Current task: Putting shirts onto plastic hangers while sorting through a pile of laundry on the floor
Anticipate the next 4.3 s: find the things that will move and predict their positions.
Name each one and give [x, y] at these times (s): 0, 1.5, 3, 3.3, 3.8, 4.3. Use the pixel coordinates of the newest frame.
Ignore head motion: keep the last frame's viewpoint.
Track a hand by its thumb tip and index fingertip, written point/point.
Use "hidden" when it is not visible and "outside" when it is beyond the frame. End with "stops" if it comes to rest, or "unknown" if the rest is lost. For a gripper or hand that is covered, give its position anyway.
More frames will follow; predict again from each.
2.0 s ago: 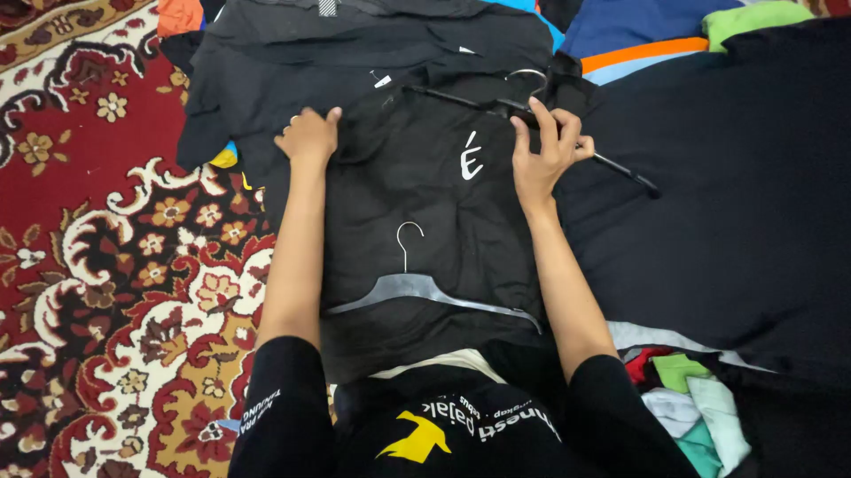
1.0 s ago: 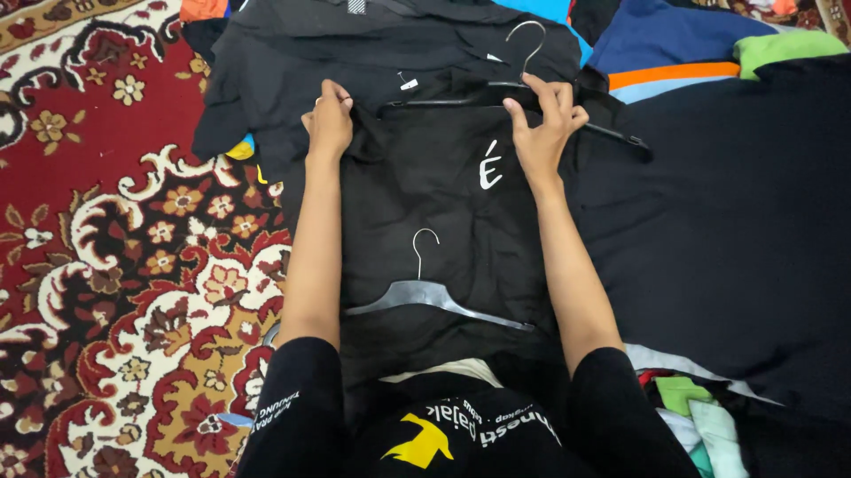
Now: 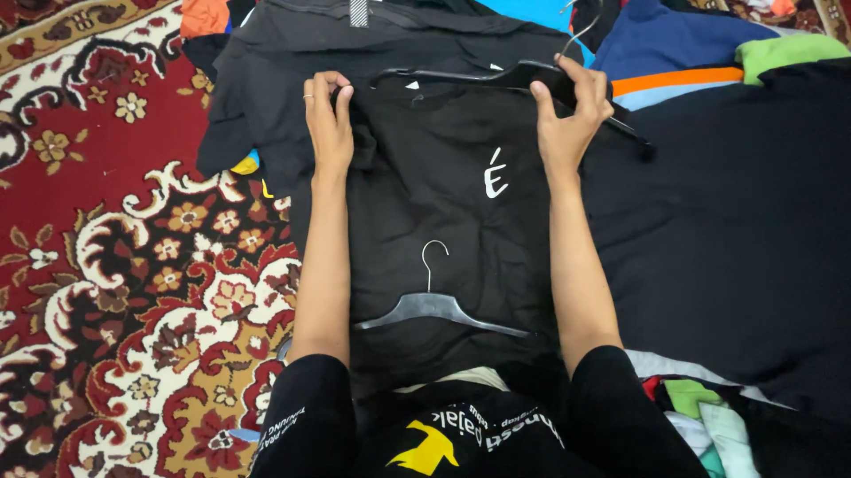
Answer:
black T-shirt with white É logo: [449, 219] [440, 221] [522, 238] [524, 240] [498, 237] [515, 223]
black plastic hanger: [543, 77] [461, 76] [571, 129] [566, 135] [554, 156] [593, 116]
left hand: [343, 85]/[345, 86] [371, 81]/[375, 88] [513, 139]/[508, 139] [517, 145]/[510, 146] [486, 161]/[481, 160] [491, 117]/[483, 119]
right hand: [534, 82]/[558, 62] [453, 83]/[465, 58] [540, 137]/[559, 112] [539, 141]/[557, 127] [533, 159]/[542, 135] [573, 128]/[607, 104]

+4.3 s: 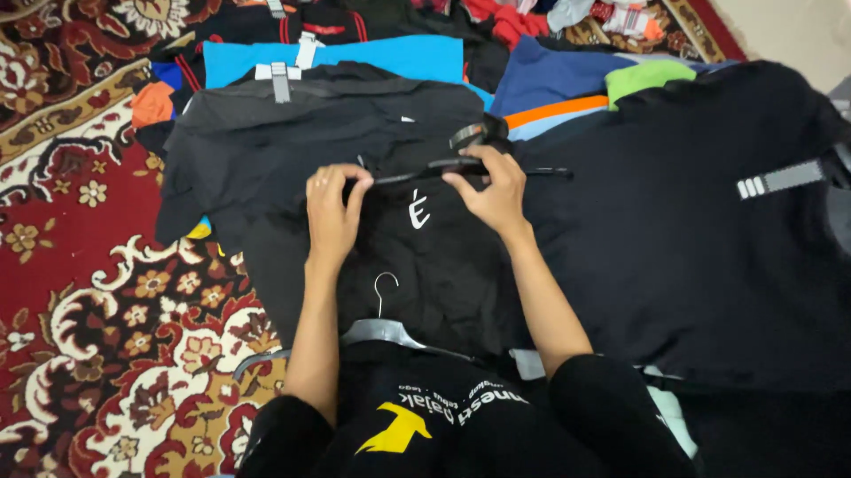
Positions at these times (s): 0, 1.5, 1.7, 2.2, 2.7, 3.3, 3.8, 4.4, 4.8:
black T-shirt with white É logo: [406, 259] [356, 265] [350, 265] [357, 277] [362, 276] [363, 269] [368, 266] [351, 283] [350, 284]
black plastic hanger: [455, 166] [428, 179] [427, 169] [370, 185] [347, 181] [279, 192] [283, 192] [300, 213] [333, 198]
left hand: [370, 179]/[365, 182] [267, 192]/[247, 190] [241, 204]/[214, 203] [317, 222]/[296, 207] [320, 210]/[308, 206] [255, 218]/[244, 219] [261, 217]/[249, 221] [306, 229]/[290, 211] [298, 224]/[295, 212]
right hand: [442, 177]/[463, 156] [411, 201]/[425, 186] [422, 173]/[428, 169] [361, 192]/[373, 179] [357, 223]/[369, 224] [375, 201]/[392, 209] [402, 174]/[412, 185] [362, 202]/[359, 178] [372, 190]/[364, 184]

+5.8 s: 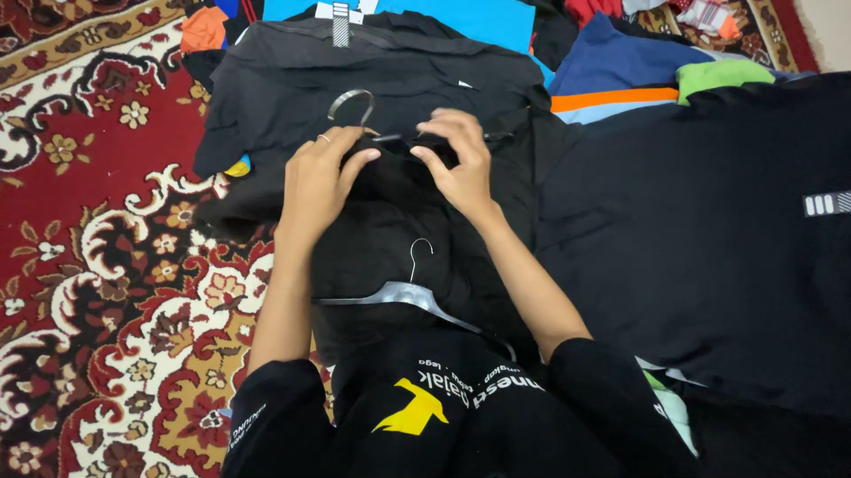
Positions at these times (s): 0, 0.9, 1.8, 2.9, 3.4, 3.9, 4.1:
black T-shirt with white É logo: [396, 236] [378, 244] [377, 244] [388, 228] [399, 223] [397, 216] [388, 200]
black plastic hanger: [372, 141] [294, 178] [260, 177] [384, 112] [389, 107] [327, 90] [282, 77]
left hand: [376, 151]/[369, 135] [306, 187]/[303, 175] [281, 186]/[267, 182] [287, 153]/[263, 131] [327, 144]/[316, 132] [265, 136]/[252, 132] [232, 128]/[218, 122]
right hand: [414, 145]/[421, 127] [369, 183]/[383, 169] [436, 150]/[426, 134] [438, 114]/[444, 106] [439, 112]/[443, 100] [511, 129]/[531, 99] [542, 134]/[572, 142]

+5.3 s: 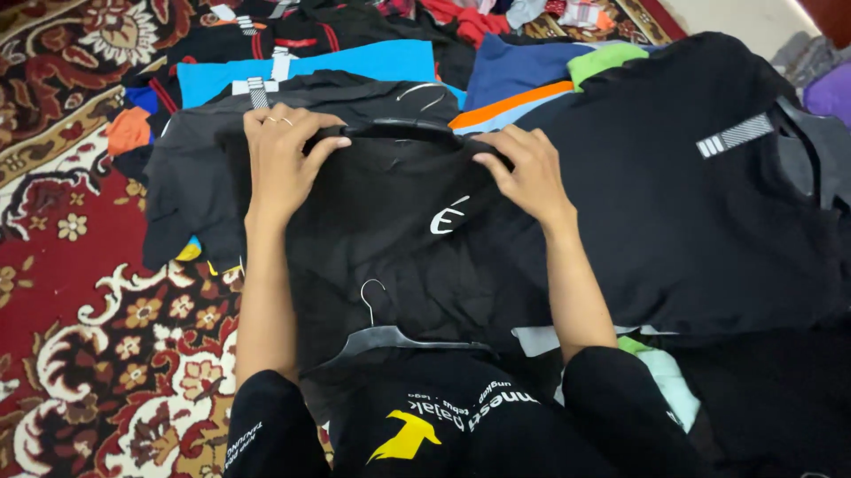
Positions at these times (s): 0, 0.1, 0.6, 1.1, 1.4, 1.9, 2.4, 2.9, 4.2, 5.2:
black T-shirt with white É logo: [392, 246] [403, 245] [497, 178] [553, 196] [544, 203] [561, 202] [715, 232] [676, 226] [619, 212] [619, 212]
black plastic hanger: [410, 129] [424, 119] [609, 62] [681, 107] [684, 110] [689, 115] hidden hidden hidden hidden
gray plastic hanger: [375, 337] [375, 337] [375, 337] [423, 274] [391, 307] [384, 314] stops
dark gray T-shirt with small yellow logo: [213, 166] [213, 166] [213, 166] [213, 166] [213, 166] [213, 166] [213, 166] [213, 166] [213, 166] [243, 166]
left hand: [350, 140]/[342, 126] [362, 125]/[357, 112] [404, 222]/[376, 168] [421, 282]/[422, 257] [391, 317]/[398, 294] [400, 223]/[377, 193] [447, 207]/[442, 179] [477, 201]/[475, 163] [235, 244]/[223, 245] [186, 245]/[181, 246]
right hand: [473, 155]/[473, 141] [495, 152]/[494, 143] [639, 147]/[646, 145] [678, 170]/[684, 169] [683, 176]/[688, 175] [691, 184]/[700, 181] outside outside [392, 214]/[390, 197] [417, 174]/[423, 173]

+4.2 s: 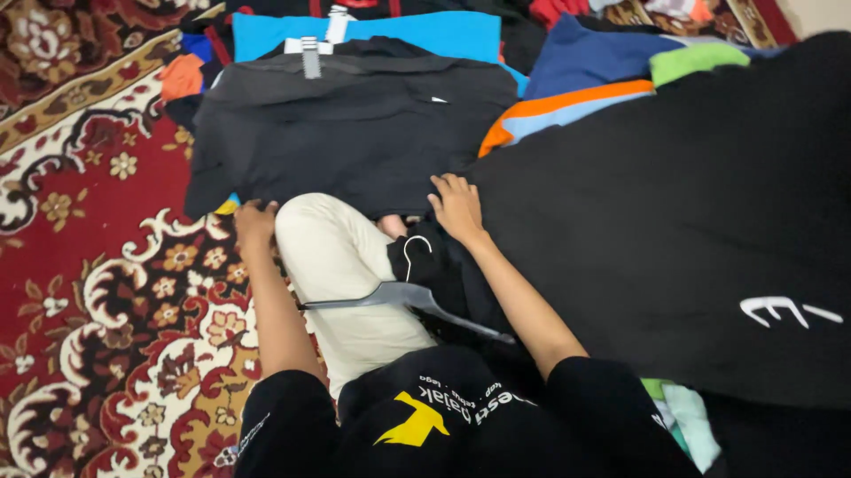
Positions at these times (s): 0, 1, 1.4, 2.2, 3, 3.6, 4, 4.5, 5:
gray plastic hanger: [404, 293] [404, 293] [404, 293] [404, 293] [404, 293] [404, 293] [404, 293] [404, 293] [438, 302]
dark gray T-shirt with small yellow logo: [352, 139] [340, 141] [335, 158] [365, 189] [382, 239] [364, 127] [366, 155] [379, 190] [375, 202]
left hand: [273, 202]/[261, 200] [226, 199]/[221, 200] [197, 233]/[194, 228] [272, 212]/[280, 235] [249, 232]/[249, 222] [231, 153]/[206, 130] [269, 212]/[245, 187] [249, 268]/[254, 246] [351, 264]/[320, 208]
right hand: [430, 197]/[430, 179] [462, 160]/[469, 159] [496, 188]/[500, 179] [465, 216]/[481, 206] [511, 189]/[508, 183] [517, 108]/[528, 87] [487, 183]/[488, 156] [543, 199]/[539, 184] [441, 321]/[438, 291]

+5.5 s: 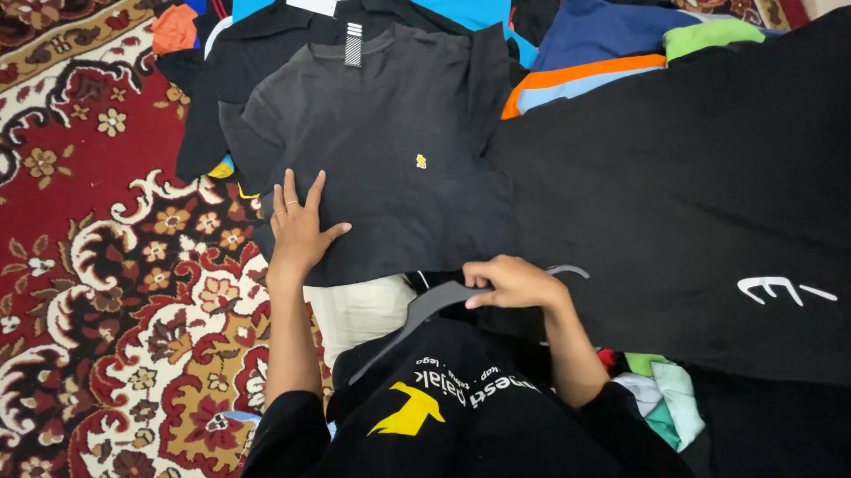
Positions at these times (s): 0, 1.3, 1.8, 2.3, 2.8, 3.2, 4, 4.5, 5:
gray plastic hanger: [445, 295] [482, 164] [501, 113] [747, 35] [579, 269] [546, 163] [479, 127] [487, 165] [559, 147]
dark gray T-shirt with small yellow logo: [372, 166] [375, 168] [372, 158] [425, 72] [433, 244] stops
left hand: [347, 227]/[322, 173] [264, 198]/[264, 209] [272, 162]/[265, 152] [220, 67]/[188, 18] [321, 257]/[288, 244] [360, 140]/[355, 134] [478, 173]/[476, 148] [479, 192]/[484, 176] [387, 144]/[393, 137]
right hand: [469, 306]/[470, 284] [472, 187]/[505, 165] [492, 139]/[498, 136] [679, 47]/[708, 29] [563, 283]/[577, 262] [565, 196]/[581, 191] [502, 187]/[496, 158] [489, 179]/[514, 140] [558, 161]/[572, 147]

